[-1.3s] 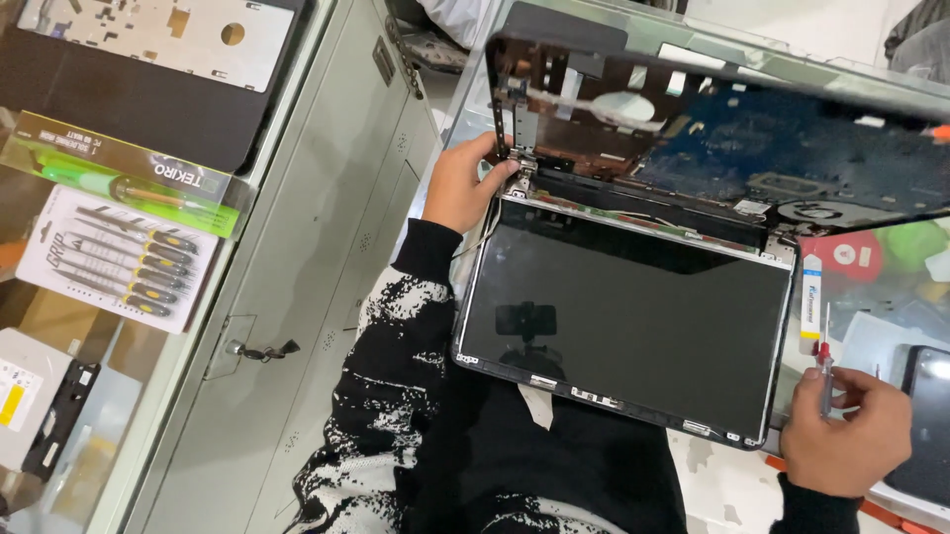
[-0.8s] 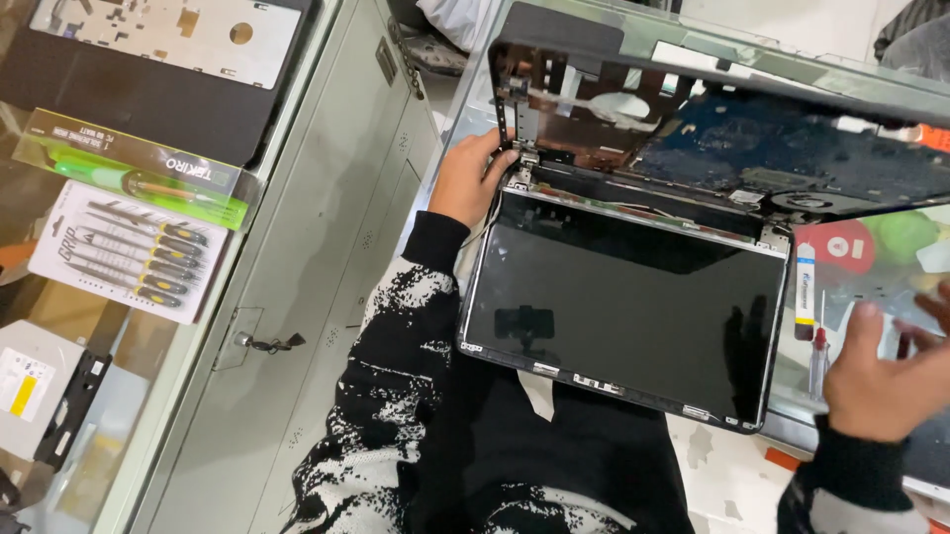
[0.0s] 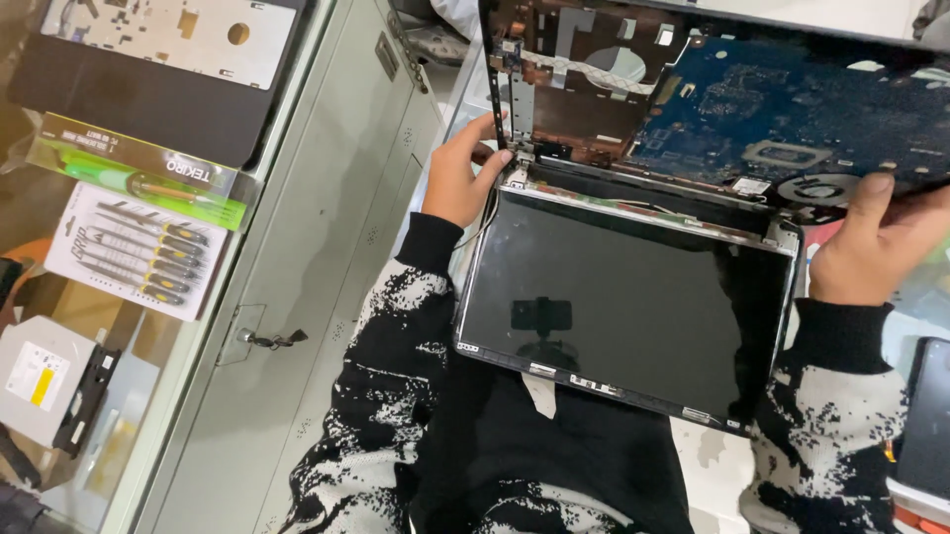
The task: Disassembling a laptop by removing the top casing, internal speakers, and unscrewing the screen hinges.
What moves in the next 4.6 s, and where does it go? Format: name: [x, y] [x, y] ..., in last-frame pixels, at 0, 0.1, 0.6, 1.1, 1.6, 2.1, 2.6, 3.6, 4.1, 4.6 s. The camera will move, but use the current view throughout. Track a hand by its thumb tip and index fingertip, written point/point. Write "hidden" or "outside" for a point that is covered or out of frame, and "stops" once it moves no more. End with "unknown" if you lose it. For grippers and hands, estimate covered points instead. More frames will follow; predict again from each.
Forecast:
small screwdriver with red and clear handle: hidden hidden hidden [827, 351] [902, 370] [878, 399] [815, 406] [509, 166] [481, 170] hidden
white tube with blue and yellow bands: [807, 285] [807, 285] [807, 285] [807, 285] [864, 310] [796, 340] [680, 341] [649, 341] stops
left hand: [506, 151]/[501, 113] [507, 175]/[492, 129] [493, 187]/[497, 156] [495, 186]/[495, 174] [486, 212]/[480, 211] [656, 337]/[643, 303] [718, 357]/[724, 360] [480, 203]/[483, 177] stops
right hand: [880, 176]/[923, 152] [869, 174]/[906, 161] [926, 199]/outside [810, 391]/[847, 391] [901, 395]/[928, 403] [925, 430]/[926, 426] [859, 438]/[852, 431] [519, 165]/[520, 151] [500, 159]/[499, 145] [492, 138]/[508, 143]

